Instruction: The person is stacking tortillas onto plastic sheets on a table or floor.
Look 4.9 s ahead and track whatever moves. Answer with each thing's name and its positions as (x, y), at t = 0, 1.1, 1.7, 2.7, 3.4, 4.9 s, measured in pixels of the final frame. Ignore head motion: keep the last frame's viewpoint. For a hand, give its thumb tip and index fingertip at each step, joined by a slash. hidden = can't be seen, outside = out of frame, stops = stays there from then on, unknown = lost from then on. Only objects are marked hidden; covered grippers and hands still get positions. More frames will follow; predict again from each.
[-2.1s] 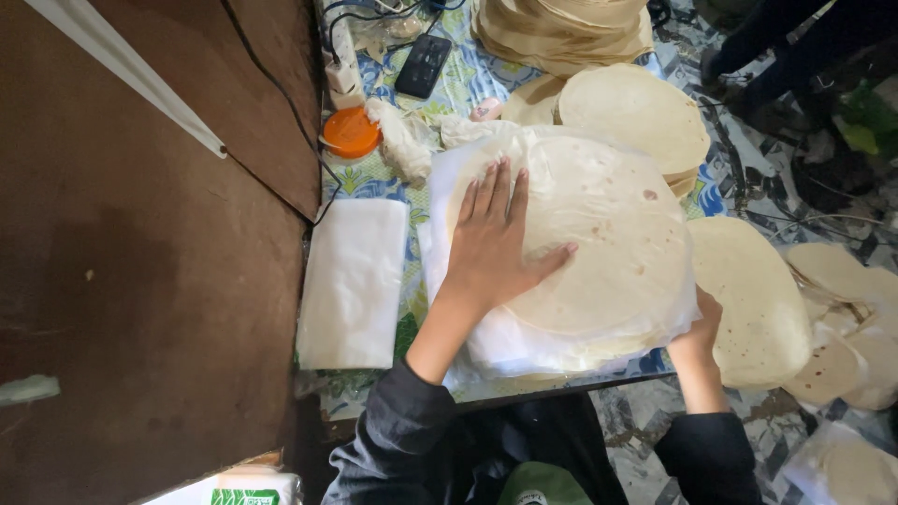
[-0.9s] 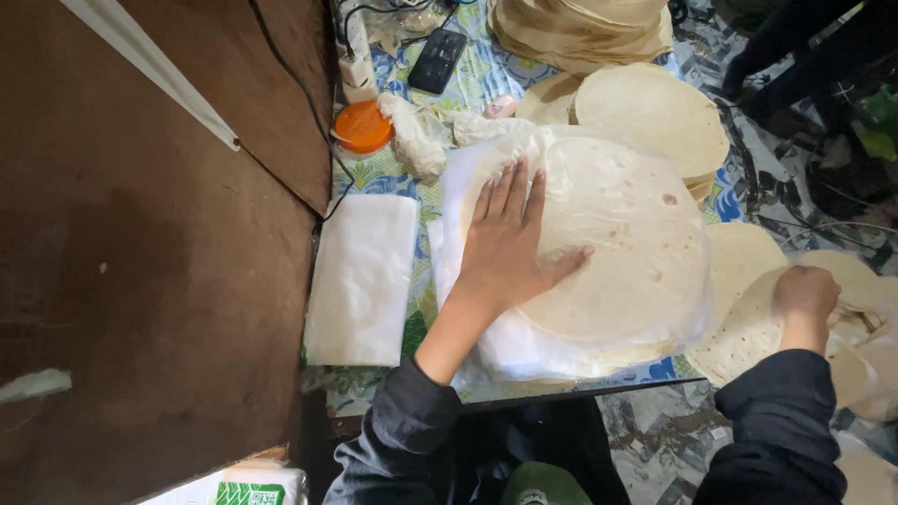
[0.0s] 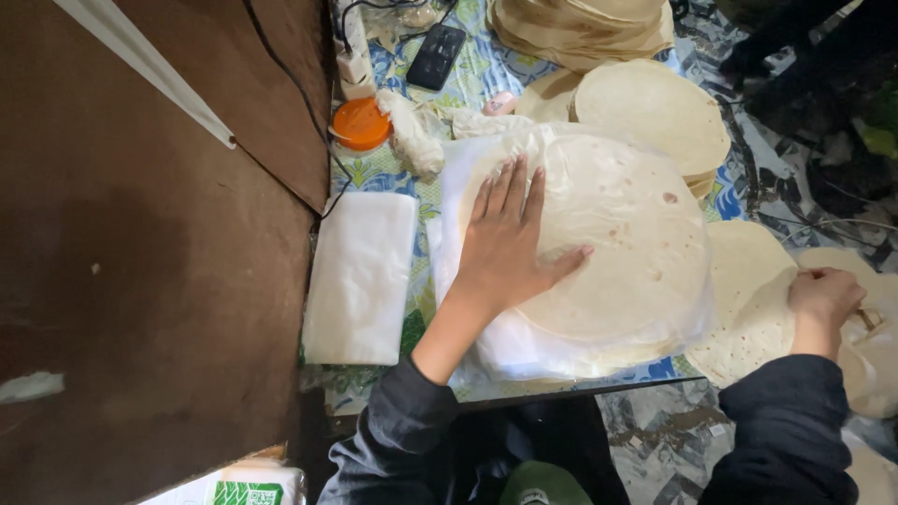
right hand: (808, 274)/(809, 275) (807, 282)/(816, 282) (812, 289)/(818, 290) (808, 286)/(810, 291) (817, 288)/(824, 292) (809, 312)/(815, 309)

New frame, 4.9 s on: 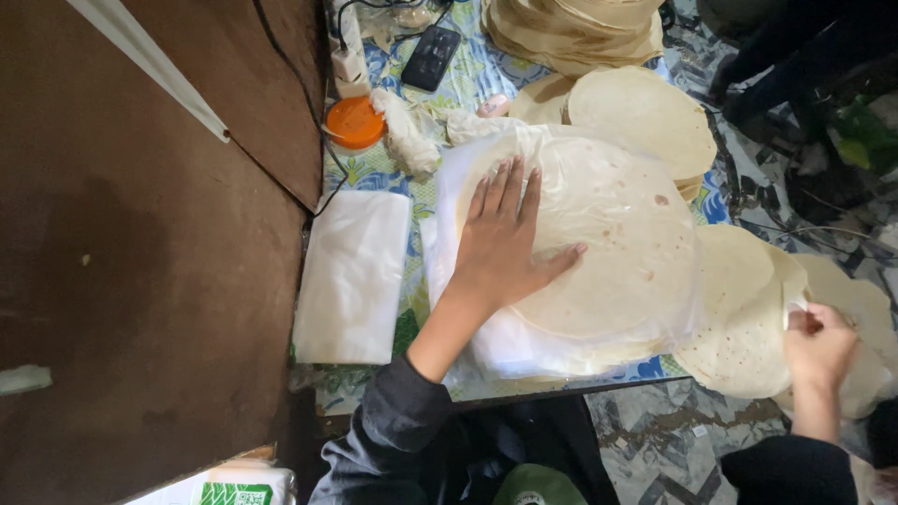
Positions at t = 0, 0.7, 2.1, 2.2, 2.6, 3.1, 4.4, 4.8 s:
small batch of tortillas: (738, 311) (736, 315) (723, 307) (721, 305) (745, 307) (733, 317) (687, 216) (593, 215)
left hand: (582, 248)/(529, 166) (580, 250)/(529, 167) (579, 248)/(526, 168) (578, 247)/(525, 167) (579, 245)/(528, 164) (565, 210)/(530, 152) (545, 237)/(546, 223) (498, 176)/(505, 183)
right hand: (795, 315)/(801, 313) (764, 286)/(786, 268) (731, 259)/(757, 254) (732, 252)/(749, 253) (691, 303)/(699, 270) (736, 435)/(718, 429) (697, 149)/(678, 136) (672, 185)/(672, 131)

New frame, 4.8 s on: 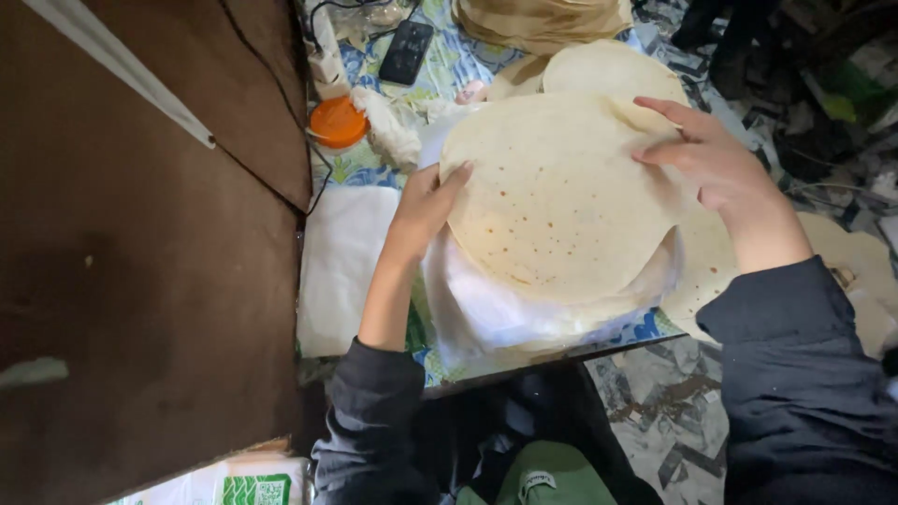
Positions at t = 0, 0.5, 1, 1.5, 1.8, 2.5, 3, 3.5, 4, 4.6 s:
clear plastic bag: (347, 269) (347, 269) (347, 269) (347, 269) (347, 269) (340, 271) (349, 270) (346, 271) (353, 271) (561, 218)
left hand: (469, 168)/(478, 174) (446, 169)/(458, 177) (483, 236)/(440, 182) (464, 262)/(458, 224) (371, 294)/(322, 281) (364, 314)/(312, 292) (340, 302)/(348, 306) (386, 301)/(355, 297) (386, 321)/(375, 289) (368, 266)/(353, 248)
right hand: (640, 159)/(635, 105) (645, 149)/(647, 93) (656, 212)/(669, 128) (577, 221)/(597, 148) (546, 255)/(547, 179) (445, 348)/(421, 324) (382, 333)/(362, 293) (381, 290)/(380, 284) (384, 291)/(364, 269) (673, 149)/(660, 160)

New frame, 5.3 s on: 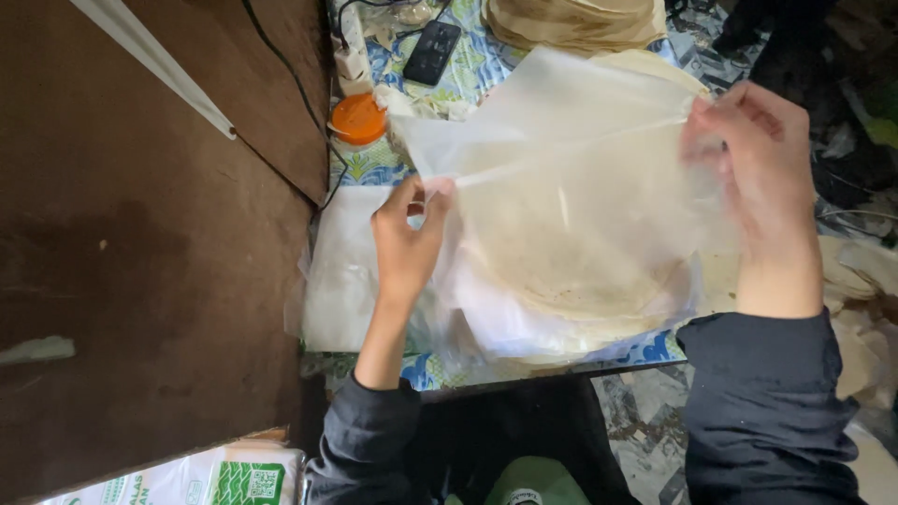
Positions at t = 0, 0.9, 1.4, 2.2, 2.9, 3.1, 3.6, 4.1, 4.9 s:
clear plastic bag: (568, 182) (564, 143) (563, 170) (563, 211) (556, 218) (560, 218) (560, 227) stops
left hand: (445, 191)/(438, 188) (450, 150)/(410, 108) (468, 133)/(450, 107) (488, 278)/(491, 265) (557, 217)/(529, 165) (569, 238)/(510, 164) (556, 259)/(482, 179) (561, 261)/(510, 178) (560, 269)/(503, 179)
right hand: (687, 113)/(691, 132) (641, 138)/(631, 85) (641, 158)/(627, 102) (683, 222)/(669, 178) (590, 209)/(591, 163) (594, 213)/(620, 156) (601, 231)/(630, 161) (610, 232)/(634, 162) (689, 276)/(675, 256)

